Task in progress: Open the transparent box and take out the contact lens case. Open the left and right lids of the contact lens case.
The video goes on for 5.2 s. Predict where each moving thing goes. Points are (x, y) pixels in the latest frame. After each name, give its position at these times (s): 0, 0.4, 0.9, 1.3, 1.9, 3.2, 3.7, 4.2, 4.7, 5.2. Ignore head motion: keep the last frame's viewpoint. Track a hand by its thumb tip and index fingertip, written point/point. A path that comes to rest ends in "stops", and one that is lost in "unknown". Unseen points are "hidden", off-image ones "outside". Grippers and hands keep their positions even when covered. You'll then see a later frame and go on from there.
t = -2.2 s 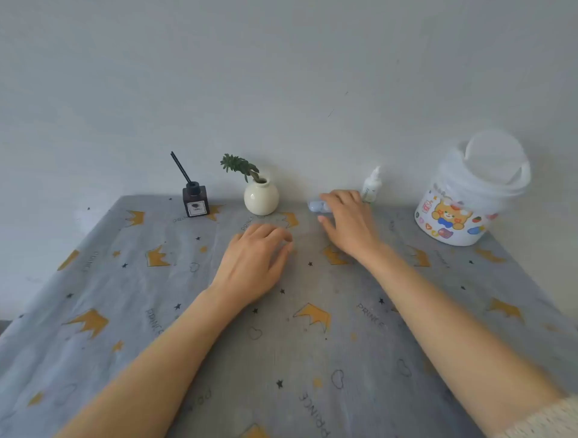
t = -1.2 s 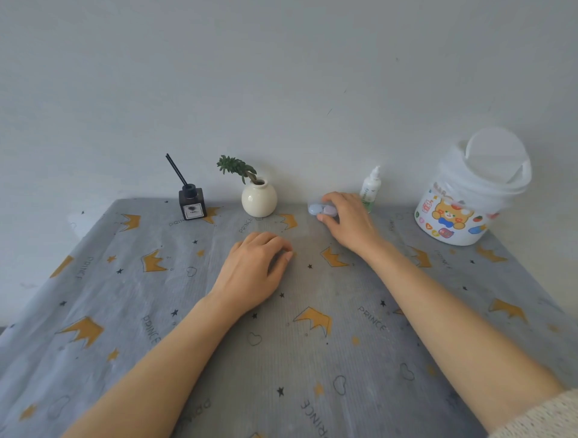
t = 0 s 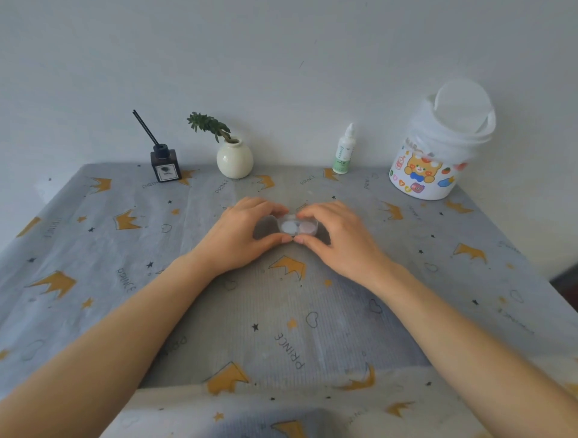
transparent plastic box: (297, 225) (295, 226) (293, 225) (293, 225) (296, 223) (295, 220) (295, 188) (297, 183) (296, 178) (296, 178)
left hand: (289, 236)/(286, 212) (289, 238)/(286, 216) (290, 238)/(286, 218) (292, 238)/(288, 216) (291, 239)/(282, 194) (288, 236)/(284, 203) (287, 199)/(281, 170) (288, 193)/(281, 173) (285, 184)/(276, 168) (295, 218)/(296, 205)
right hand: (296, 237)/(300, 218) (303, 230)/(310, 232) (314, 245)/(320, 247) (311, 233)/(318, 235) (305, 186)/(307, 188) (300, 226)/(311, 220) (308, 223)/(315, 220) (308, 224)/(315, 223) (311, 223)/(315, 223) (314, 222)/(315, 224)

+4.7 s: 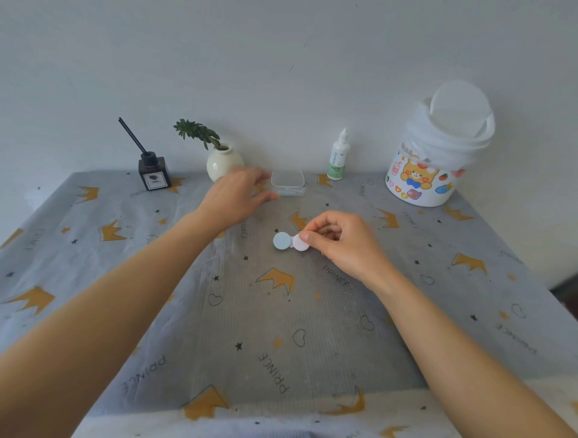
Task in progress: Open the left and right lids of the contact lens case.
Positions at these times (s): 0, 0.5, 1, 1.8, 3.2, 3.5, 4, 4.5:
left hand: (276, 192)/(267, 175) (284, 229)/(285, 215) (286, 251)/(284, 237) stops
right hand: (301, 234)/(305, 234) (305, 232)/(306, 234) (289, 246)/(296, 235) (284, 255)/(297, 243) (288, 254)/(296, 241) (285, 253)/(295, 240) (292, 253)/(293, 240) (289, 254)/(291, 235)

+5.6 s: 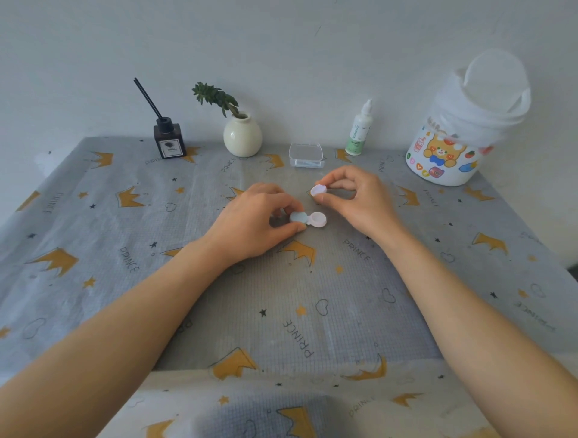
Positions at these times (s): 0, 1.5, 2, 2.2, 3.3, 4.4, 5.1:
left hand: (304, 222)/(303, 210) (304, 226)/(309, 210) (302, 223)/(304, 210) (302, 222)/(301, 211) (307, 221)/(300, 209) (314, 226)/(291, 214) (314, 233)/(312, 214)
right hand: (315, 193)/(323, 186) (315, 226)/(316, 214) (314, 225)/(316, 214) (314, 226)/(315, 214) stops

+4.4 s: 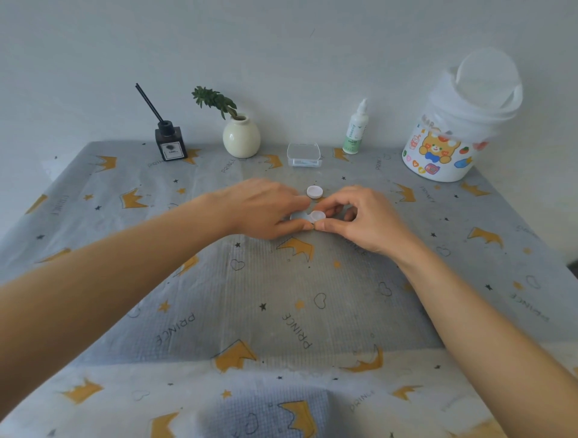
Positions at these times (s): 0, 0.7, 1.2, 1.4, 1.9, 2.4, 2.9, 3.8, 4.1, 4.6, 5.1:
blue lens case lid: (299, 217) (303, 219) (301, 218) (299, 218) (299, 218) (299, 217) (299, 217) (300, 208) (298, 182) (300, 189) (299, 192)
left hand: (311, 223)/(289, 212) (311, 230)/(310, 212) (314, 235)/(291, 213) (316, 235)/(277, 214) (301, 225)/(303, 196) (299, 226)/(299, 194) (302, 228)/(305, 197) (305, 213)/(310, 200) (301, 188)/(304, 177) (301, 192)/(299, 182) (299, 194)/(297, 182)

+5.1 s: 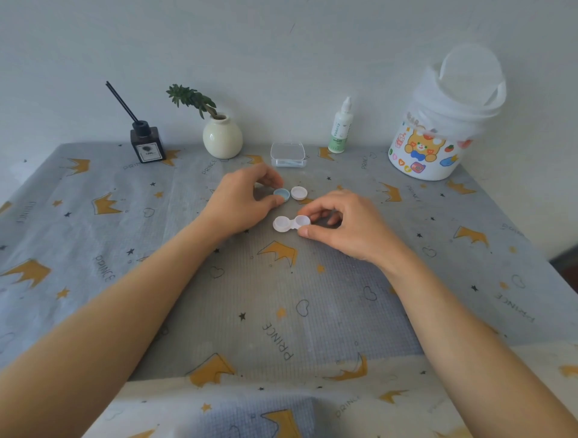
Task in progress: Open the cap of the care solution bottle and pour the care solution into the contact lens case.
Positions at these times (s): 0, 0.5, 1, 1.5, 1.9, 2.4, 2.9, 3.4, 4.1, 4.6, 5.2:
white and green care solution bottle: (340, 130) (340, 130) (340, 130) (338, 128) (340, 129) (343, 144) (321, 193) (314, 202) stops
small white bottle cap: (347, 103) (347, 103) (347, 103) (344, 102) (346, 104) (340, 113) (289, 184) (280, 194) (285, 198) (280, 196) (279, 199)
left hand: (282, 196)/(279, 184) (264, 198)/(267, 184) (257, 196)/(259, 186) (256, 190)/(259, 184) (255, 188)/(258, 185) (262, 191)/(264, 188) (286, 197)/(283, 169) (282, 197)/(283, 188) (276, 200)/(283, 192) (283, 190)/(279, 192) (290, 212)/(291, 178)
right hand: (300, 231)/(299, 218) (312, 189)/(315, 184) (330, 138)/(360, 129) (326, 132)/(345, 130) (329, 132)/(346, 132) (330, 151)/(347, 139) (313, 208)/(314, 182) (306, 217)/(310, 186) (306, 217)/(309, 190) stops

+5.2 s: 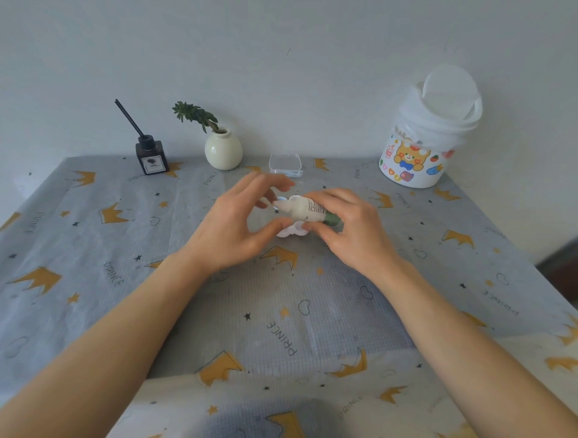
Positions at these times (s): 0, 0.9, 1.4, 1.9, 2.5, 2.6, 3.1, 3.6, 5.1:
white and green care solution bottle: (312, 211) (313, 209) (326, 205) (329, 205) (331, 204) (331, 204) stops
small white bottle cap: (281, 205) (276, 202) (259, 201) (256, 202) (252, 213) (252, 213) hidden hidden hidden
left hand: (290, 217)/(291, 186) (282, 204)/(280, 194) (261, 199)/(256, 192) (258, 206)/(255, 191) (274, 213)/(272, 196) (286, 230)/(283, 210) (283, 238)/(280, 214) (284, 235)/(281, 217) (286, 235)/(282, 212)
right hand: (307, 224)/(306, 199) (308, 223)/(309, 198) (316, 219)/(319, 192) (318, 217)/(322, 192) (321, 217)/(325, 193) (321, 217)/(325, 195) (322, 218)/(323, 194) (341, 218)/(328, 200) (360, 196)/(334, 195)

